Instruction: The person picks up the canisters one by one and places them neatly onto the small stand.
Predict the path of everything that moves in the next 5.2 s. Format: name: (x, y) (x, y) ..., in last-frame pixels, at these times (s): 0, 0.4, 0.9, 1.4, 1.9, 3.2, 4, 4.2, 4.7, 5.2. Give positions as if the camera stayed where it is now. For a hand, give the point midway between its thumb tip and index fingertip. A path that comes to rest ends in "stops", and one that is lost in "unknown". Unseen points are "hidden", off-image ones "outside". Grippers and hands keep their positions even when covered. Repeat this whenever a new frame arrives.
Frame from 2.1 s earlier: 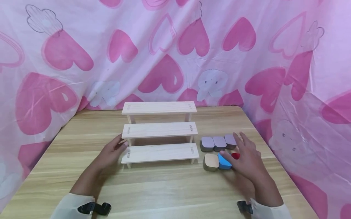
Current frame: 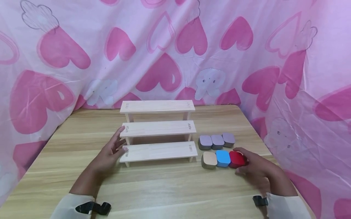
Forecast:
red square tin canister: (236, 159) (236, 159) (236, 159) (236, 159) (239, 157) (235, 133) (209, 122) (204, 118) (194, 105) (168, 101)
right hand: (236, 162) (238, 161) (237, 161) (237, 161) (242, 161) (239, 133) (213, 122) (207, 117) (196, 105) (169, 100)

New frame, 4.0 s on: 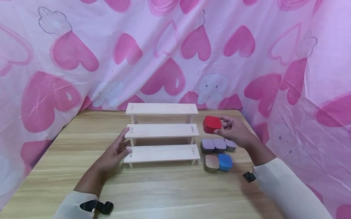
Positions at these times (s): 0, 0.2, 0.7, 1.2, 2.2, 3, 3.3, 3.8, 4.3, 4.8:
red square tin canister: (212, 125) (207, 120) (198, 107) (173, 103) (147, 101) (145, 103) stops
right hand: (215, 125) (210, 120) (200, 108) (174, 103) (147, 102) (145, 104) (145, 105) (146, 104) (156, 102) (171, 104)

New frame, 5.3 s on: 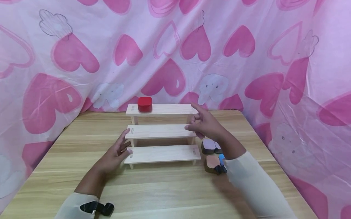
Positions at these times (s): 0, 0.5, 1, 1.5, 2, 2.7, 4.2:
right hand: (188, 114) (208, 133) (220, 147) (229, 155) (228, 160) (227, 162) (228, 165)

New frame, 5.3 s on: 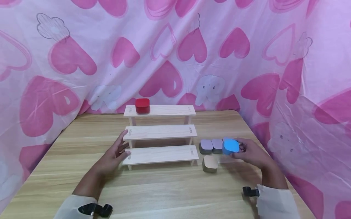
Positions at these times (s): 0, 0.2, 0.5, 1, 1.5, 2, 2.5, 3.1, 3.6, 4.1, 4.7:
blue square tin canister: (230, 147) (227, 141) (222, 134) (207, 126) (196, 116) (188, 108) (184, 107) (180, 106) stops
right hand: (230, 151) (228, 145) (223, 139) (209, 131) (197, 121) (189, 112) (186, 110) (181, 107) (180, 108) (181, 108) (186, 107)

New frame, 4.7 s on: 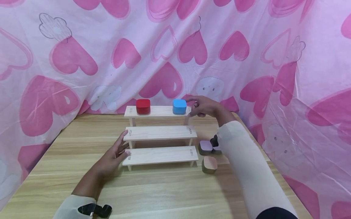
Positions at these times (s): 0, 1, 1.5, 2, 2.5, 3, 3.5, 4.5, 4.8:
right hand: (186, 108) (202, 122) (209, 140) (213, 156) (214, 162) (212, 164) stops

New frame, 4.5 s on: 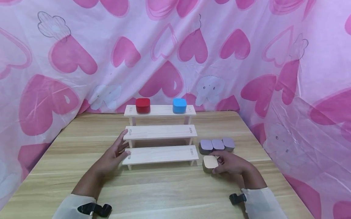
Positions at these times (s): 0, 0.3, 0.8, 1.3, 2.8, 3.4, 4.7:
gold square tin canister: (210, 164) (211, 162) (212, 160) (212, 151) (181, 134) (163, 128) (143, 128)
right hand: (211, 168) (212, 167) (212, 164) (213, 155) (181, 135) (162, 131) (142, 130)

